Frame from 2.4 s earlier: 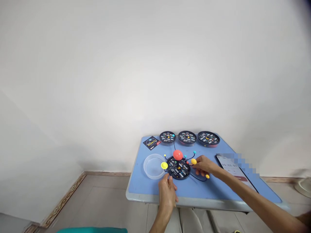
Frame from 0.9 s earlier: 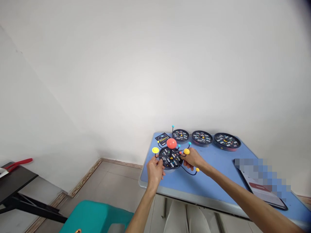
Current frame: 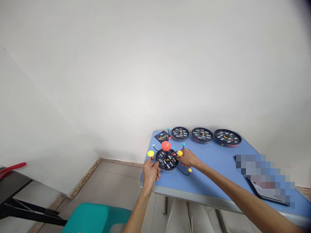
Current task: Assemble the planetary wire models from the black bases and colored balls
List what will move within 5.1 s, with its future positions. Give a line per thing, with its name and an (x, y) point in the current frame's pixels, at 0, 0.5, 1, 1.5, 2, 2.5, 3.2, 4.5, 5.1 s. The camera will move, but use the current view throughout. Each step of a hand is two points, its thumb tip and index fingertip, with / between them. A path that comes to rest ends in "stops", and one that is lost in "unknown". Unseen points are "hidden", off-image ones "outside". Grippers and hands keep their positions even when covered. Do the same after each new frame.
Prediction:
assembled planetary model: (167, 158) (167, 159) (167, 160) (165, 154) (159, 141) (158, 138) stops
empty clear plastic tub: (167, 168) (167, 168) (168, 167) (165, 160) (159, 141) (160, 137) hidden hidden hidden
round black printed base lid: (180, 133) (180, 133) (180, 133) (180, 133) (180, 133) (180, 133) (180, 133) (181, 131) (189, 157)
clear tub of colored balls and rods: (180, 138) (180, 138) (180, 138) (180, 138) hidden hidden hidden (181, 136) (189, 165)
left hand: (161, 160)/(156, 156) (160, 161)/(155, 155) (160, 160)/(156, 156) (159, 155)/(156, 154) (156, 143)/(153, 144) (155, 141)/(153, 142) (155, 140)/(153, 141) (179, 136)/(180, 137) (189, 162)/(184, 166)
right hand: (178, 159)/(180, 161) (177, 157)/(173, 151) (175, 155)/(172, 151) (173, 151)/(173, 154) (164, 137)/(165, 139) unknown

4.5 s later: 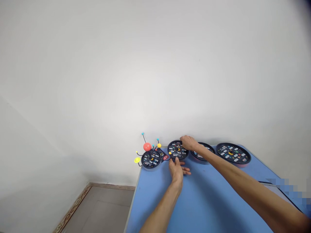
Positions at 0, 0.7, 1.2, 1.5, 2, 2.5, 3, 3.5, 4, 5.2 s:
round black printed base lid: (178, 150) (190, 192) (188, 200) (186, 202) (191, 194) (205, 184) (198, 200) (200, 204) stops
clear tub of colored balls and rods: (178, 156) (192, 205) (189, 216) (188, 217) (189, 210) (185, 207) (170, 214) (171, 215) (170, 215) (168, 210)
left hand: (176, 156)/(177, 157) (190, 204)/(186, 204) unknown

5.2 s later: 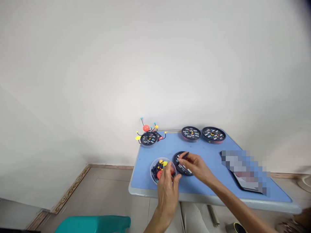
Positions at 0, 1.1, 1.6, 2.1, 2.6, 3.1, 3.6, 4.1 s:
left hand: (177, 174)/(176, 166) (183, 179)/(185, 171) (183, 179)/(186, 171) (185, 179)/(186, 171) (162, 185)/(164, 177) (153, 183)/(155, 175) (150, 165)/(152, 167) (149, 164)/(152, 167)
right hand: (179, 159)/(179, 161) (187, 160)/(185, 162) (187, 161)/(187, 165) (185, 161)/(186, 165) (177, 160)/(177, 165) (160, 161)/(160, 164) (168, 160)/(162, 158) (169, 159)/(168, 156)

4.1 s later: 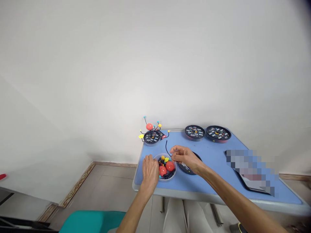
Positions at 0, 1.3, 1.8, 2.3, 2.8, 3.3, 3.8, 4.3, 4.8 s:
curved black wire: (168, 151) (178, 172) (180, 177) (209, 153) (213, 159) (213, 158) (218, 169) (223, 174) (224, 176)
straight black connector arm: hidden (171, 157) (175, 159) (176, 171) (184, 179) stops
left hand: (153, 163)/(156, 165) (174, 161)/(173, 164) (176, 163)/(176, 164) (173, 176)/(175, 171) (181, 187)/(179, 181) (182, 186)/(181, 180) (177, 186)/(179, 181) (179, 183)/(179, 180) (178, 181)/(178, 179)
right hand: (173, 158)/(172, 154) (183, 176)/(182, 176) (183, 181)/(179, 179) (203, 164)/(201, 166) (205, 167)/(203, 167) (206, 168)/(203, 167) (209, 175)/(208, 177) (211, 179)/(210, 181) (211, 178)/(210, 181)

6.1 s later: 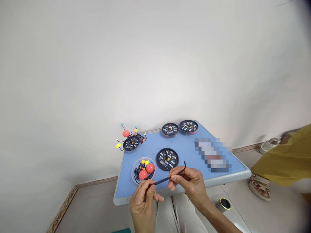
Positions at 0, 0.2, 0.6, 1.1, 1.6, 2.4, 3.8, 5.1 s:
curved black wire: (181, 172) (181, 160) (187, 147) (183, 137) (184, 138) (186, 138) (180, 148) (180, 148)
straight black connector arm: (160, 182) (161, 175) (167, 156) (166, 148) (166, 148) (165, 150) hidden (170, 155)
left hand: (153, 185)/(155, 183) (158, 178)/(159, 176) (166, 158)/(169, 157) (166, 153)/(165, 148) (164, 153)/(167, 149) (166, 152)/(169, 151) (140, 173)/(144, 169) (136, 170)/(139, 170)
right hand: (171, 174)/(172, 177) (174, 165)/(172, 169) (175, 156)/(167, 157) (171, 147)/(171, 151) (171, 148)/(172, 152) (170, 148)/(169, 152) (159, 161)/(159, 166) (145, 158)/(153, 164)

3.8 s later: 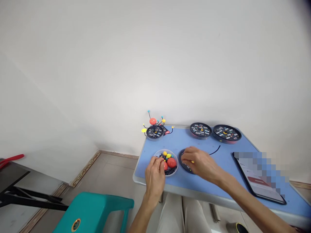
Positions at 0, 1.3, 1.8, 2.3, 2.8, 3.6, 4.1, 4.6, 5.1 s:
straight black connector arm: hidden (175, 155) (175, 155) (173, 153) (169, 154) (173, 161) (175, 161) (166, 154) (174, 163)
curved black wire: hidden hidden (160, 153) (164, 152) (165, 155) (168, 156) (176, 151) (188, 151) (196, 162)
left hand: (162, 162)/(167, 160) (156, 157)/(159, 158) (159, 153)/(160, 157) (161, 149)/(163, 148) (168, 152)/(166, 153) (171, 160)/(172, 157) (172, 159)/(174, 158) (163, 154)/(163, 154) (169, 162)/(168, 161)
right hand: (186, 158)/(184, 163) (173, 150)/(179, 159) (174, 150)/(178, 158) (172, 149)/(177, 157) (167, 150)/(169, 149) (169, 154)/(167, 156) (174, 150)/(174, 150) (185, 155)/(182, 150) (194, 165)/(189, 165)

